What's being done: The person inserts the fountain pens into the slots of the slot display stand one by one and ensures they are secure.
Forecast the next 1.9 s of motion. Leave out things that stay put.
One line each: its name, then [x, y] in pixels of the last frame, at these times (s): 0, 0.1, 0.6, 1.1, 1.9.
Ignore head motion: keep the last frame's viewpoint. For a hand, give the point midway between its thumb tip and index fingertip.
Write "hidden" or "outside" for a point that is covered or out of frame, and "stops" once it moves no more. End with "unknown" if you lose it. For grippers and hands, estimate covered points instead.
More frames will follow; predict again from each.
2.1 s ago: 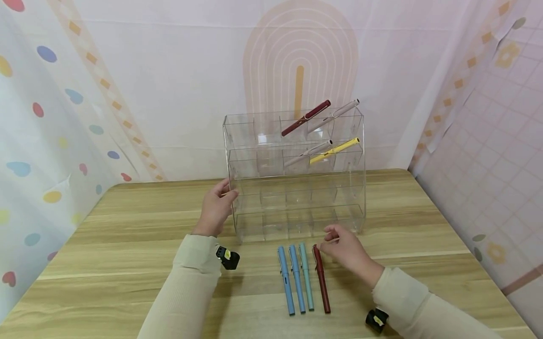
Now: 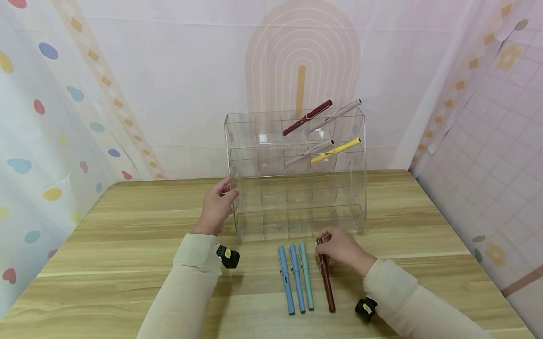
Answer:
dark red fountain pen: [326, 275] [326, 273] [326, 245] [329, 219] [333, 180]
right hand: [305, 244] [305, 240] [314, 216] [328, 193] [343, 167]

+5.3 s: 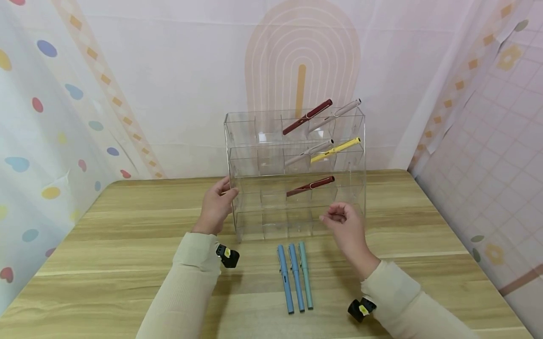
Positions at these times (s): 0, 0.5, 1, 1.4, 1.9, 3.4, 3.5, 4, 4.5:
mint green fountain pen: [306, 275] [306, 275] [306, 275] [307, 274] [306, 274] [322, 260] [324, 256] [338, 229] [358, 200]
right hand: [312, 213] [299, 233] [289, 244] [287, 245] [287, 252] [307, 227] [310, 224] [333, 201] [362, 180]

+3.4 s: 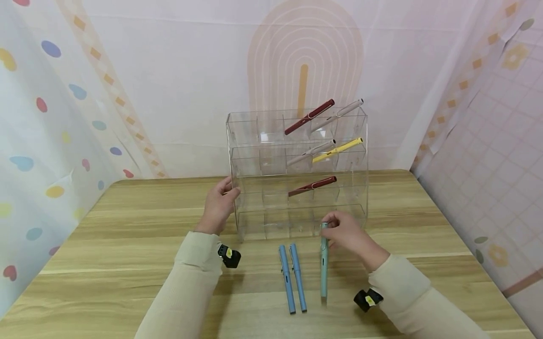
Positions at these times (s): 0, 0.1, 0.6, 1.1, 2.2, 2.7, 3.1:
mint green fountain pen: [324, 260] [326, 256] [340, 229] [360, 200] [360, 174] [350, 176] [342, 180]
right hand: [308, 227] [312, 224] [335, 201] [364, 180] [368, 165] [355, 169] [346, 173]

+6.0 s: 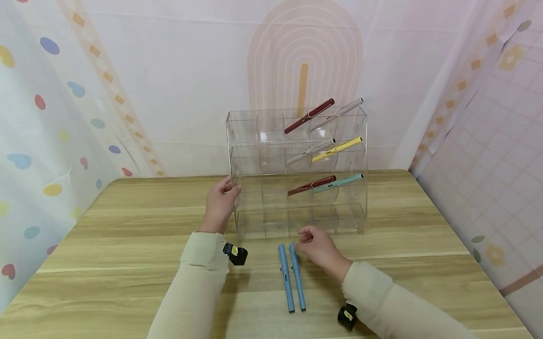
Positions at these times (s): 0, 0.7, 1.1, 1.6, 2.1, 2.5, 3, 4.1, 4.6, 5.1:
blue fountain pen: [298, 277] [298, 277] [299, 275] [301, 276] [305, 266] [311, 242] [324, 216] [320, 209] [315, 213] [314, 216]
right hand: [283, 240] [277, 247] [278, 251] [279, 247] [292, 233] [308, 215] [328, 200] [323, 203] [316, 207] [314, 210]

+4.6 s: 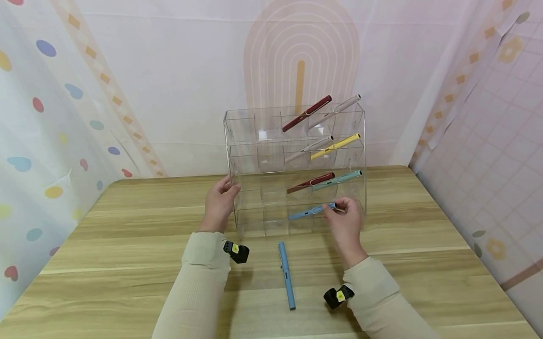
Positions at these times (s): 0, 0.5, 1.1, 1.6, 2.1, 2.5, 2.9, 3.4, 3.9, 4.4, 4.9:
blue fountain pen: [287, 275] [287, 275] [287, 275] [287, 275] [287, 275] [287, 275] [287, 275] [286, 276] [289, 276] [293, 275] [307, 266]
right hand: [315, 205] [314, 208] [315, 209] [315, 224] [293, 240] [278, 243] [269, 245] [265, 249] [266, 250] [270, 245] [289, 233]

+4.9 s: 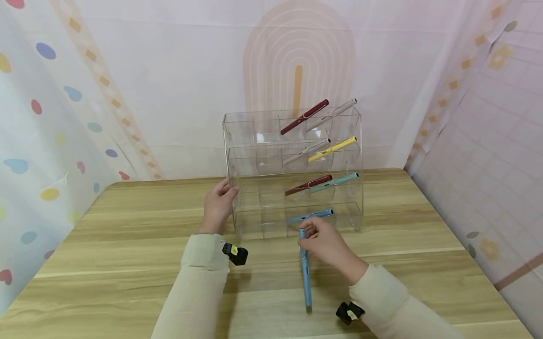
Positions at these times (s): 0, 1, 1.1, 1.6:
blue fountain pen: [305, 267] [350, 221] [354, 216] [361, 203]
right hand: [287, 234] [352, 200] [356, 198] [364, 194]

